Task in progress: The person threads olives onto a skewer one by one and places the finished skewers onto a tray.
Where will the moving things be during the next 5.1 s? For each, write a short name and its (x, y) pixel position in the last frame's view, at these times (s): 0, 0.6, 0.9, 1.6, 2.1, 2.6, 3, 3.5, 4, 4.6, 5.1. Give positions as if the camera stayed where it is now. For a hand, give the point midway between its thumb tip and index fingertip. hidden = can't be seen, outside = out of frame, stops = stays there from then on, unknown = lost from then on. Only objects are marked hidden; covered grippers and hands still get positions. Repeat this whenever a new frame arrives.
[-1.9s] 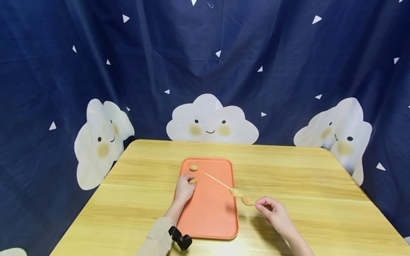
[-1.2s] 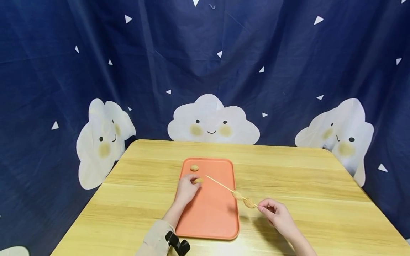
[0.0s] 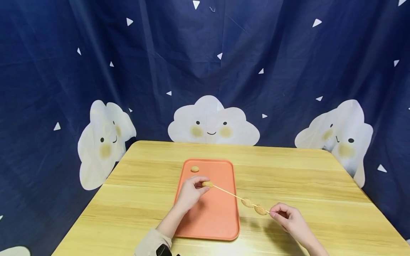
wooden skewer with olives: (247, 202) (248, 204) (247, 205) (245, 202) (243, 202) (241, 201) (240, 200) (237, 199) (233, 196) (230, 194) (228, 194)
right hand: (270, 216) (272, 217) (272, 217) (268, 214) (266, 214) (265, 212) (262, 213) (260, 212) (255, 209) (252, 206) (249, 206)

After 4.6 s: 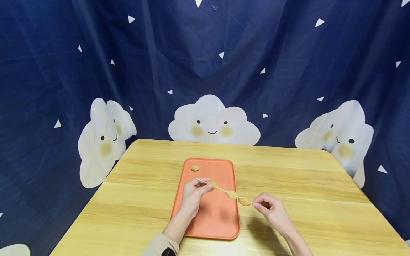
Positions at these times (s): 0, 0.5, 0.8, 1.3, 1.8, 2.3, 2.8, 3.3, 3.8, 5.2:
wooden skewer with olives: (231, 193) (229, 193) (228, 193) (227, 193) (229, 193) (238, 192) (242, 192) (242, 193) (244, 194) (246, 195)
yellow olive: (213, 185) (214, 185) (216, 186) (216, 187) (218, 187) (227, 185) (230, 185) (231, 185) (233, 186) (235, 186)
left hand: (211, 184) (212, 185) (213, 185) (214, 186) (215, 186) (204, 177) (196, 169) (191, 164) (194, 164) (197, 167)
right hand: (252, 206) (250, 206) (250, 206) (249, 206) (250, 207) (259, 207) (262, 207) (263, 208) (264, 209) (267, 210)

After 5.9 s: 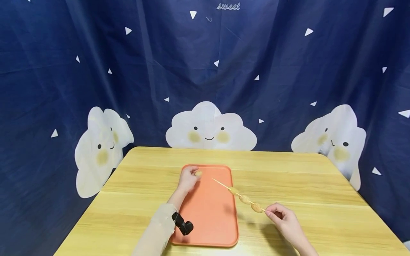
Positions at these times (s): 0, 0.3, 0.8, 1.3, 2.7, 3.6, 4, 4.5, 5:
wooden skewer with olives: (245, 199) (246, 199) (247, 200) (246, 205) (244, 208) (242, 207) (240, 206) stops
yellow olive: (234, 191) (235, 191) (238, 193) (236, 199) (233, 202) (230, 201) (229, 200) stops
yellow olive: (198, 174) (200, 175) (207, 181) (210, 189) (211, 191) (214, 193) (214, 193) stops
left hand: (199, 173) (201, 176) (208, 183) (211, 190) (210, 193) (213, 194) stops
right hand: (266, 214) (267, 215) (269, 216) (270, 220) (267, 222) (265, 220) (263, 220) (262, 219) (259, 221)

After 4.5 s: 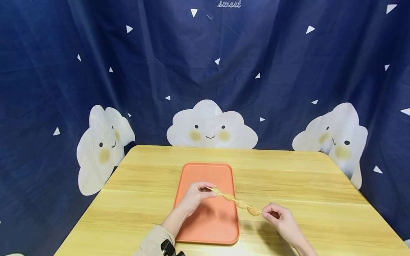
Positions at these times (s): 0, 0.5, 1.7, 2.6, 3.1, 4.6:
wooden skewer with olives: (240, 203) (239, 206) (232, 210) (225, 201) (223, 197) (206, 199)
yellow olive: (229, 197) (227, 199) (219, 197) (214, 185) (213, 181) (207, 183)
yellow olive: (217, 191) (216, 194) (210, 189) (208, 176) (208, 173) (206, 176)
left hand: (215, 192) (215, 194) (206, 187) (185, 189) (173, 210) (175, 216)
right hand: (262, 217) (260, 219) (247, 228) (234, 221) (230, 215) (204, 214)

